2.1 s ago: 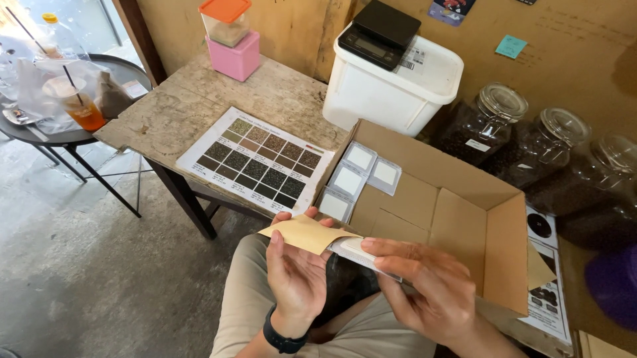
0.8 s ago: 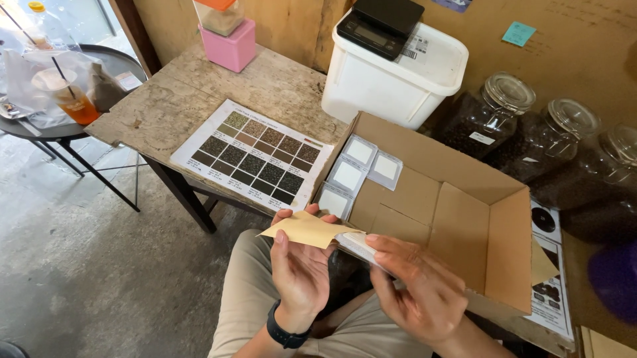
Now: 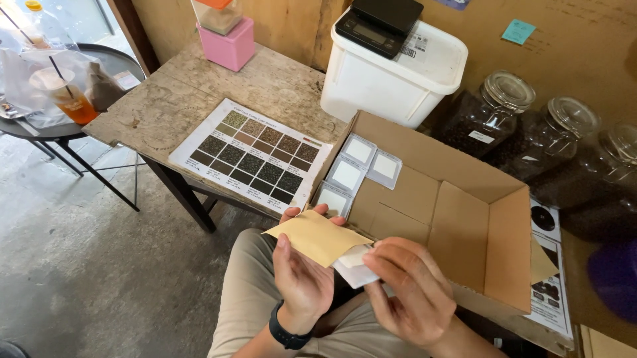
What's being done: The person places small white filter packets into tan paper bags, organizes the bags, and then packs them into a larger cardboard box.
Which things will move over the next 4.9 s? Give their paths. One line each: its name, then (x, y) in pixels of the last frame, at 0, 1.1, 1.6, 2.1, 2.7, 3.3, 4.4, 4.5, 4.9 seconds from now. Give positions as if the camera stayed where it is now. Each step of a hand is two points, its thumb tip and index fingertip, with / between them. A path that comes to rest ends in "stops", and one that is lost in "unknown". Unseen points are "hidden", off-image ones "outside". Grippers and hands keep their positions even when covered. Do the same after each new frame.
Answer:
tan paper bag: (317, 238) (353, 246) (410, 250) (437, 281) outside outside outside stops
tan paper bag: (541, 263) (541, 263) (541, 263) (541, 263) (541, 263) (541, 263) (540, 248) (545, 253) (589, 259)
left hand: (282, 237)/(298, 211) (315, 245)/(339, 220) (398, 277)/(389, 273) (421, 297)/(416, 296) (388, 299)/(409, 300) (365, 281)/(363, 288) (374, 263)/(378, 278) (376, 270)/(384, 280) (399, 267)/(409, 276)
right hand: (368, 273)/(371, 258) (386, 261)/(371, 250) (426, 261)/(464, 226) (437, 299)/(430, 293) outside outside (524, 266)/(527, 269) (531, 274)/(535, 263) (621, 290)/(614, 280)

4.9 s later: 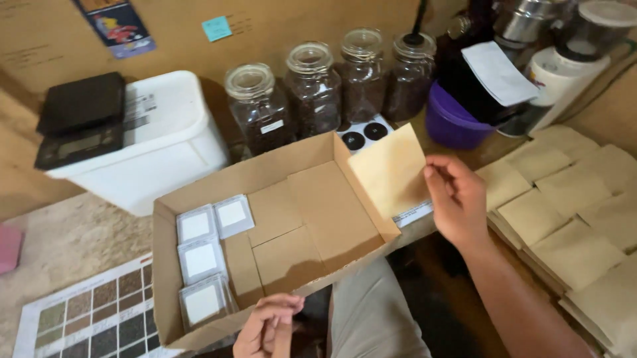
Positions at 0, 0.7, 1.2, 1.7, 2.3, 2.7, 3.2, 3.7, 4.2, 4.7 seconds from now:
tan paper bag: (391, 172) (262, 296) (274, 293) (237, 339) (237, 340) (231, 343) (242, 357) outside outside (246, 344)
left hand: (286, 314)/(296, 317) (231, 331)/(235, 322) (234, 333)/(225, 315) outside/(262, 350) outside outside outside outside outside outside
right hand: (428, 170)/(422, 164) (306, 298)/(298, 283) (317, 275)/(312, 262) (304, 330)/(285, 316) outside/(283, 343) outside/(285, 343) outside/(295, 356) outside outside (310, 352)/(297, 340)

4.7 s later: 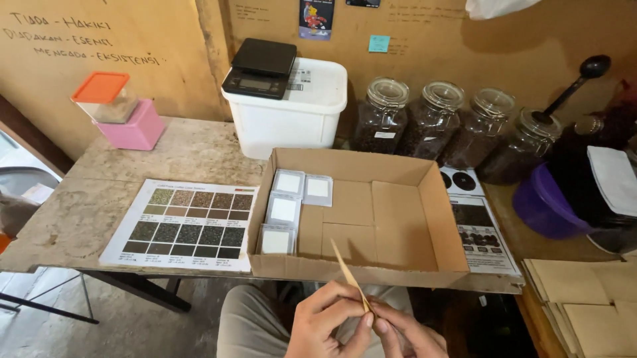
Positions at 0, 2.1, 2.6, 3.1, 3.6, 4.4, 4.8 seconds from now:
tan paper bag: (348, 273) (307, 269) (310, 270) (320, 282) (322, 274) (317, 279) (270, 269)
left hand: (372, 310)/(372, 315) (291, 279)/(283, 221) (297, 284)/(286, 221) (299, 286)/(282, 221) (308, 281)/(297, 224) (296, 285)/(291, 229) (242, 283)/(246, 234)

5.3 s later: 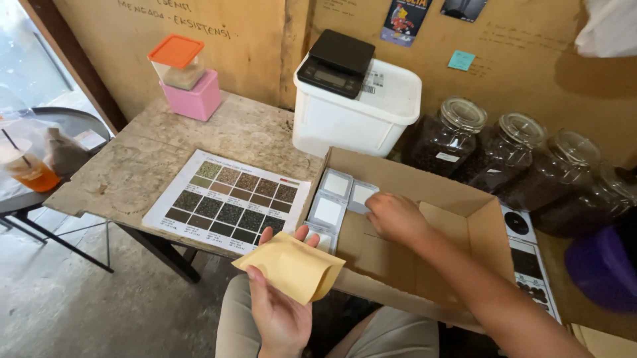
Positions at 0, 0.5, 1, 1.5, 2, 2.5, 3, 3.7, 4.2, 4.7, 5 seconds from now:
tan paper bag: (290, 266) (286, 264) (286, 261) (290, 262) (291, 269) (300, 281) (301, 277) (304, 276) (319, 286) (387, 270) (443, 308)
white filter packet: (363, 196) (363, 196) (386, 185) (398, 242) (371, 296) (363, 309) (353, 304) (349, 299) hidden hidden hidden
left hand: (248, 268)/(269, 230) (248, 261)/(270, 225) (249, 260)/(270, 226) (254, 267)/(273, 233) (254, 280)/(274, 242) (264, 295)/(276, 251) (261, 287)/(281, 248) (266, 284)/(289, 248) (279, 288)/(303, 249) (369, 296)/(370, 281) (422, 343)/(421, 318)
right hand: (370, 213)/(377, 216) (370, 206)/(378, 212) (405, 181)/(396, 175) (396, 253)/(403, 239) (386, 298)/(387, 304) (388, 304)/(372, 308) (368, 309)/(363, 299) (366, 304)/(354, 290) outside/(332, 287) (421, 284)/(433, 269) (470, 339)/(478, 310)

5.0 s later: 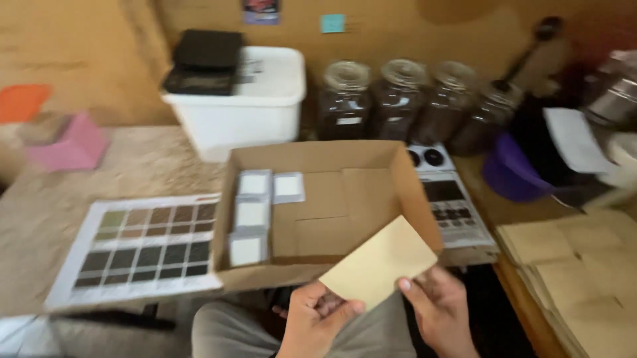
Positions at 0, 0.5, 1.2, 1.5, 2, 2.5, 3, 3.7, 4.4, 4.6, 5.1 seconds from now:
tan paper bag: (379, 264) outside outside outside hidden hidden hidden hidden hidden hidden hidden
shallow cardboard box: (326, 211) (326, 211) (326, 211) (308, 209) (340, 212) (328, 214) (332, 220) (337, 208) (324, 191) (319, 186) (309, 181)
white filter packet: (289, 187) (289, 187) (289, 187) (289, 187) (289, 187) (289, 187) (289, 187) (289, 187) (289, 187) (287, 183) (271, 160)
left hand: (362, 305)/(358, 282) (367, 297)/(377, 298) (292, 274)/(304, 270) (212, 212)/(195, 200) (221, 262)/(214, 229) (222, 259)/(217, 229) (226, 270)/(217, 234) (225, 252)/(218, 225) (223, 246)/(217, 224) stops
right hand: (405, 283)/(407, 253) outside outside (607, 356)/(618, 351) (419, 243)/(428, 226) (414, 243)/(403, 244) (415, 246)/(403, 252) (419, 237)/(405, 245) (304, 203)/(307, 201) (297, 200)/(297, 199) (282, 168)/(286, 167)

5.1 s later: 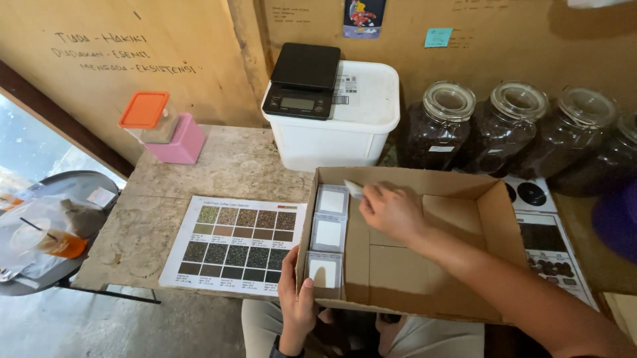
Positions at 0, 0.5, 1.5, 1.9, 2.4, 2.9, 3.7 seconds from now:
white filter packet: (354, 189) (332, 200) hidden hidden hidden hidden hidden
stack of white filter packets: (331, 201) (331, 201) (331, 201) (330, 200) (348, 198) (333, 226) (327, 234)
right hand: (364, 198)/(368, 197) (336, 210)/(348, 194) (327, 199)/(334, 193) (327, 200)/(333, 189) (347, 196)/(353, 182) (330, 223)/(334, 212) (320, 235)/(322, 221)

